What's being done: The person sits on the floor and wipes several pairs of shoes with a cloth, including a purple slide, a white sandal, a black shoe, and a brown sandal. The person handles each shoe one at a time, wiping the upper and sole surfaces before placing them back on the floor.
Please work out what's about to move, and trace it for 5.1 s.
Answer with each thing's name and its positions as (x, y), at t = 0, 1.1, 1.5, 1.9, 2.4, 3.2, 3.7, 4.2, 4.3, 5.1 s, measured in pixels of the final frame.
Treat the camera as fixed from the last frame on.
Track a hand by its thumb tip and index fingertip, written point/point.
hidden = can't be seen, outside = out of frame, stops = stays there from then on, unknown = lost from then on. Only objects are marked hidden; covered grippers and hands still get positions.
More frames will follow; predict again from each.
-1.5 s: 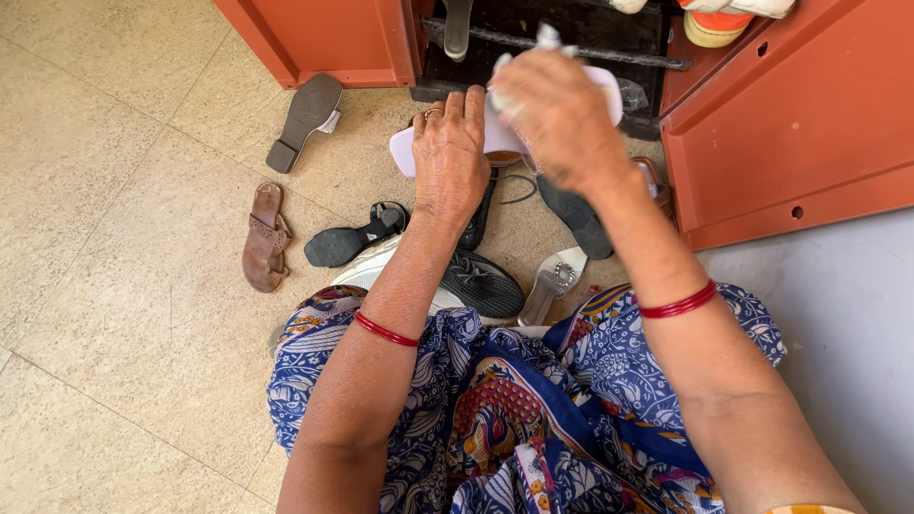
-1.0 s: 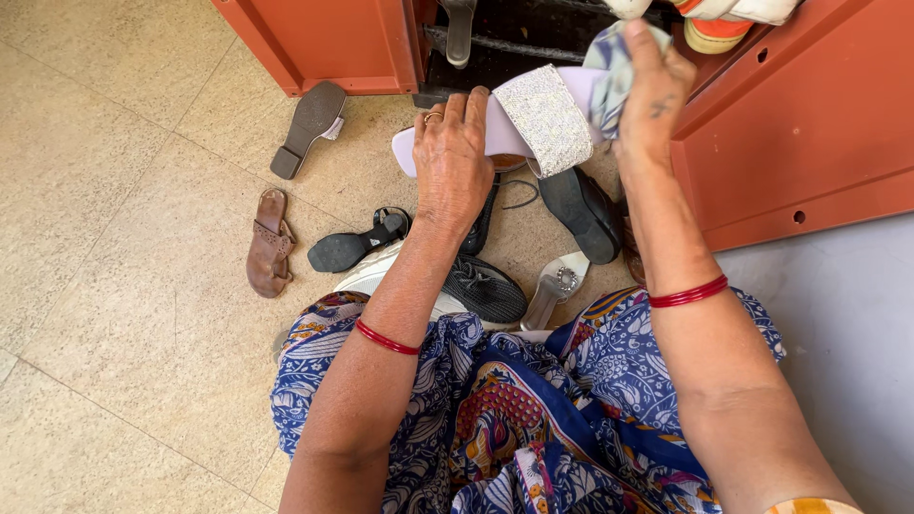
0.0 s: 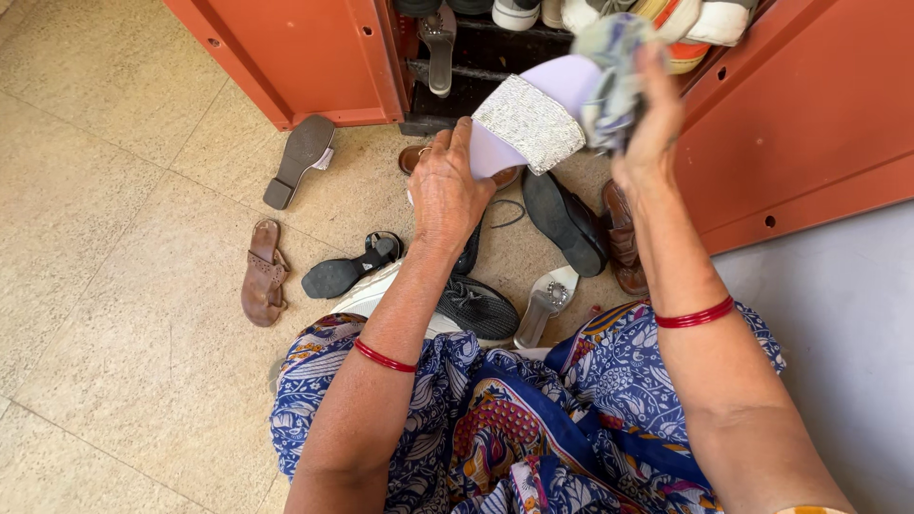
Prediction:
lilac slide with glittery strap: (511, 128) (523, 142) (515, 127) (501, 115) (466, 92) (402, 79) (427, 89) (429, 106) (429, 110) (448, 151)
pale patterned wiping cloth: (617, 80) (650, 62) (534, 87) (536, 69) (496, 126) (475, 150) (511, 147) (515, 152) (519, 156) (510, 227)
left hand: (493, 181)/(460, 120) (510, 172)/(501, 156) (503, 168)/(497, 146) (499, 158)/(492, 137) (468, 145)/(462, 116) (410, 115)/(398, 97) (429, 122)/(415, 100) (429, 129)/(415, 121) (428, 134)/(415, 125) (454, 170)/(442, 156)
right hand: (655, 58)/(628, 55) (678, 51)/(671, 37) (537, 101)/(526, 74) (538, 92)/(533, 54) (489, 160)/(474, 132) (480, 186)/(445, 169) (476, 189)/(483, 128) (480, 179)/(525, 155) (483, 192)/(528, 165) (492, 197)/(485, 199)

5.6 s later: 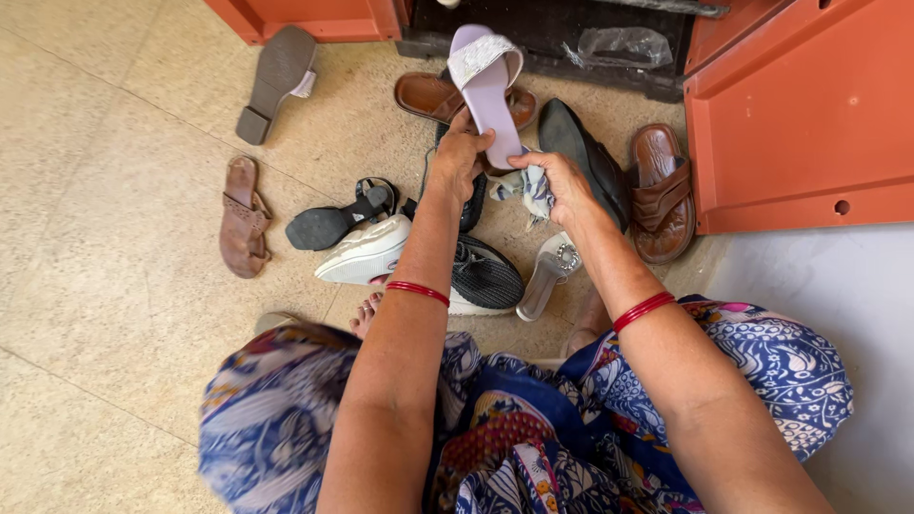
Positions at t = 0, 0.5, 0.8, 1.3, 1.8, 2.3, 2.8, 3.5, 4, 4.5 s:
lilac slide with glittery strap: (486, 94) (502, 64) (507, 39) hidden hidden hidden hidden hidden outside outside
pale patterned wiping cloth: (528, 186) (521, 155) (526, 119) (538, 68) (533, 122) (548, 263) (524, 169) outside outside outside
cream heeled sandal with clear jeweled strap: (550, 271) (550, 271) (550, 271) (550, 271) (550, 271) (550, 271) (515, 166) (515, 12) (586, 90) (566, 72)
left hand: (492, 131)/(477, 106) (494, 112)/(486, 88) (496, 82)/(493, 53) (503, 48)/(502, 48) (518, 103)/(510, 73) (530, 154)/(525, 134) (480, 157)/(467, 149) (501, 13)/outside (549, 84)/(534, 35) (531, 80)/(524, 30)
right hand: (513, 161)/(515, 162) (513, 131)/(516, 132) (522, 95)/(519, 94) (541, 42)/(533, 43) (522, 113)/(523, 104) (554, 254)/(561, 253) (537, 168)/(536, 161) outside outside (527, 12)/(483, 7)

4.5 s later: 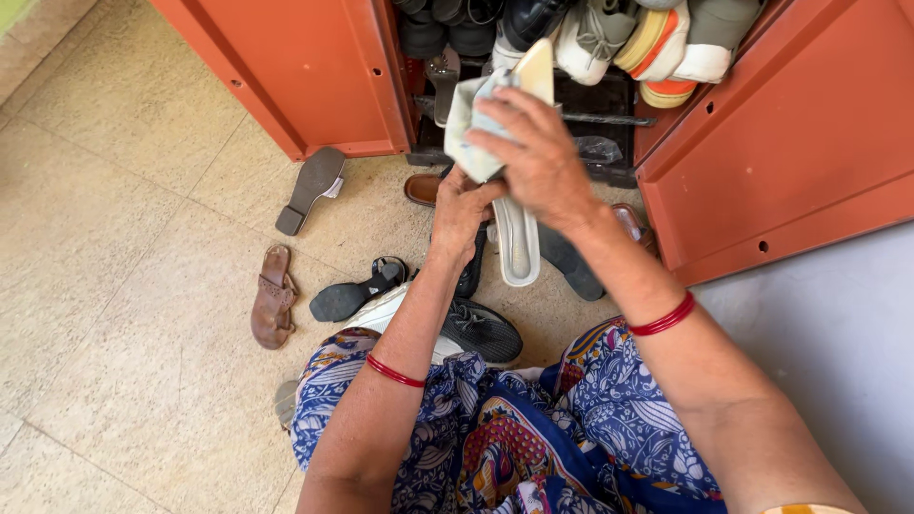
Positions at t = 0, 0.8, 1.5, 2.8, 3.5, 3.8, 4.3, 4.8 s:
pale patterned wiping cloth: (480, 126) (513, 119) (499, 158) (601, 74) (606, 70) (526, 117) (503, 130) (484, 140)
cream heeled sandal with clear jeweled strap: (514, 171) (515, 170) (517, 169) (514, 161) (514, 165) (506, 166) (501, 155) (469, 133)
left hand: (506, 186)/(499, 153) (512, 189)/(498, 146) (511, 184)/(497, 145) (510, 182)/(489, 143) (518, 183)/(500, 145) (501, 184)/(484, 143) (500, 171)/(480, 135) (466, 152)/(442, 112)
right hand: (497, 141)/(466, 138) (524, 117)/(515, 105) (508, 155)/(497, 147) (598, 98)/(611, 42) (612, 80)/(642, 14) (500, 180)/(490, 115) (527, 142)/(507, 101) (514, 169)/(474, 136)

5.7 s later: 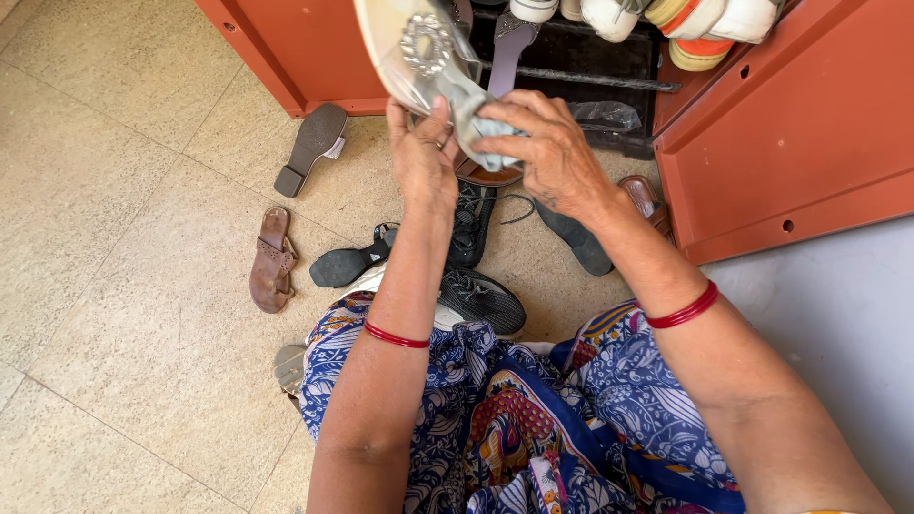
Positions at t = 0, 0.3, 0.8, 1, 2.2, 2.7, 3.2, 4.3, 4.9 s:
pale patterned wiping cloth: (488, 133) (546, 110) (529, 115) (575, 50) (582, 103) (496, 127) (513, 111) (591, 76) (610, 90)
cream heeled sandal with clear jeweled strap: (443, 74) (421, 71) (456, 79) (476, 85) (521, 128) (478, 114) (494, 130) (496, 91) (491, 99)
left hand: (443, 98)/(409, 74) (418, 93)/(380, 69) (452, 102)/(421, 69) (474, 112)/(448, 76) (513, 111)/(479, 75) (443, 95)/(460, 94) (466, 98)/(489, 100) (394, 90)/(426, 91) (380, 75)/(413, 63)
right hand: (518, 148)/(480, 154) (570, 121)/(537, 129) (559, 121)/(520, 130) (582, 78)/(566, 50) (546, 101)/(559, 89) (498, 161)/(492, 115) (540, 122)/(504, 88) (581, 109)/(593, 48) (597, 76)/(605, 64)

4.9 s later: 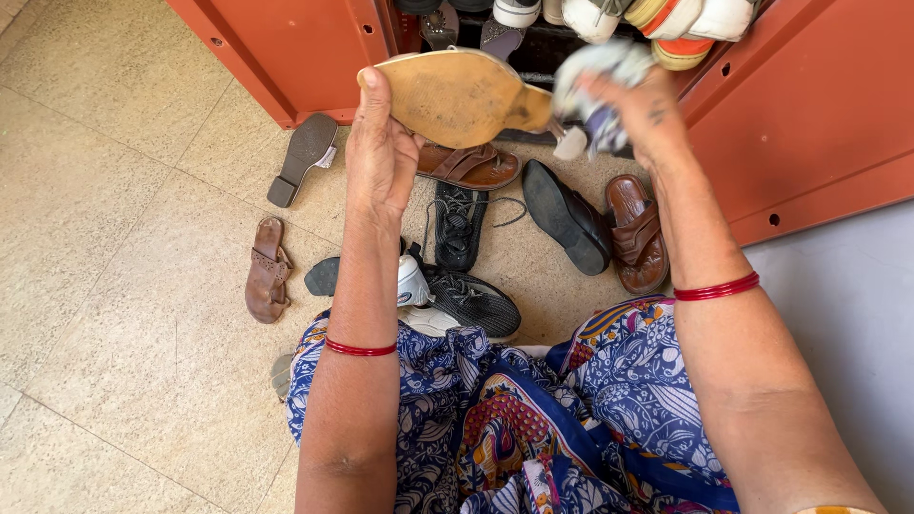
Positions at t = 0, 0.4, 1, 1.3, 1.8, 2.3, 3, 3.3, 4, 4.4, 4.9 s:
pale patterned wiping cloth: (597, 91) (570, 132) (520, 160) (599, 75) (497, 130) (477, 92) (502, 112) (537, 120) (565, 115) (516, 145) (484, 129)
cream heeled sandal with clear jeweled strap: (478, 103) (503, 144) (470, 138) (498, 147) (473, 138) (484, 155) (490, 154) (491, 146) (475, 131) (490, 139) (507, 148)
left hand: (367, 81)/(401, 69) (414, 86)/(452, 83) (457, 121)/(434, 83) (453, 102)/(460, 87) (416, 91)/(442, 79) (457, 111)/(463, 97) (459, 105)/(477, 92) (436, 99)/(453, 86) (377, 87)/(415, 76) (408, 101)/(446, 92) (427, 108)/(460, 103)
right hand: (584, 78)/(592, 66) (537, 176)/(533, 134) (523, 170)/(508, 144) (573, 72)/(596, 33) (524, 148)/(505, 148) (510, 150)/(464, 120) (540, 150)/(505, 137) (563, 147)/(543, 140) (580, 132)/(556, 120) (526, 165)/(501, 153) (502, 140)/(475, 152)

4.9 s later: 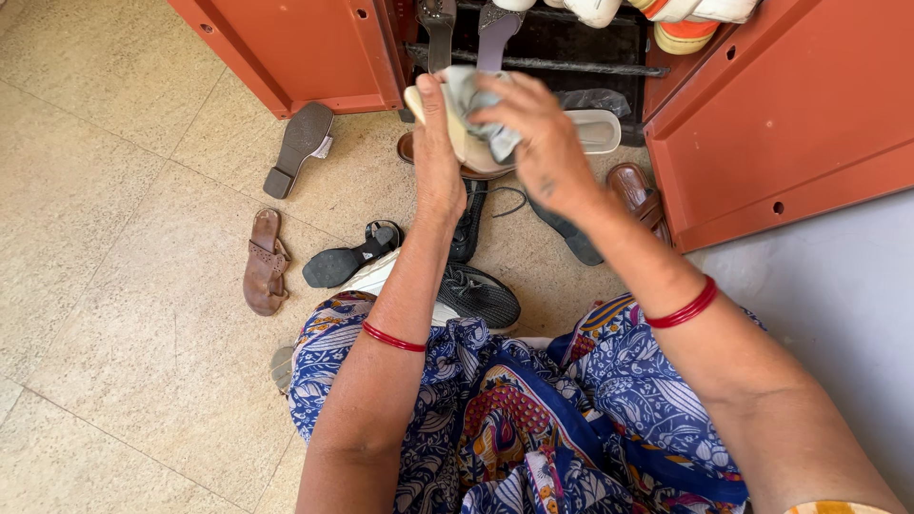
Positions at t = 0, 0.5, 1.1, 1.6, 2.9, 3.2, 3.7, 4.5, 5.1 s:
pale patterned wiping cloth: (483, 111) (552, 158) (551, 150) (553, 154) (534, 159) (526, 163) (537, 167) (464, 124) (594, 70)
cream heeled sandal with clear jeweled strap: (507, 131) (494, 116) (497, 106) (503, 106) (506, 114) (498, 120) (508, 128) (542, 153) (491, 93)
left hand: (424, 89)/(458, 85) (416, 85)/(451, 62) (421, 82)/(450, 52) (432, 66)/(346, 43) (485, 117)/(466, 125) (488, 141)/(454, 123) (460, 92)/(481, 111) (420, 90)/(481, 98) (351, 63)/(439, 73)
right hand: (501, 123)/(474, 135) (544, 101)/(514, 110) (555, 96)/(522, 94) (558, 110)/(496, 68) (526, 128)/(494, 111) (520, 133)/(493, 114) (518, 138)/(496, 128) (479, 144)/(451, 117) (620, 65)/(596, 29)

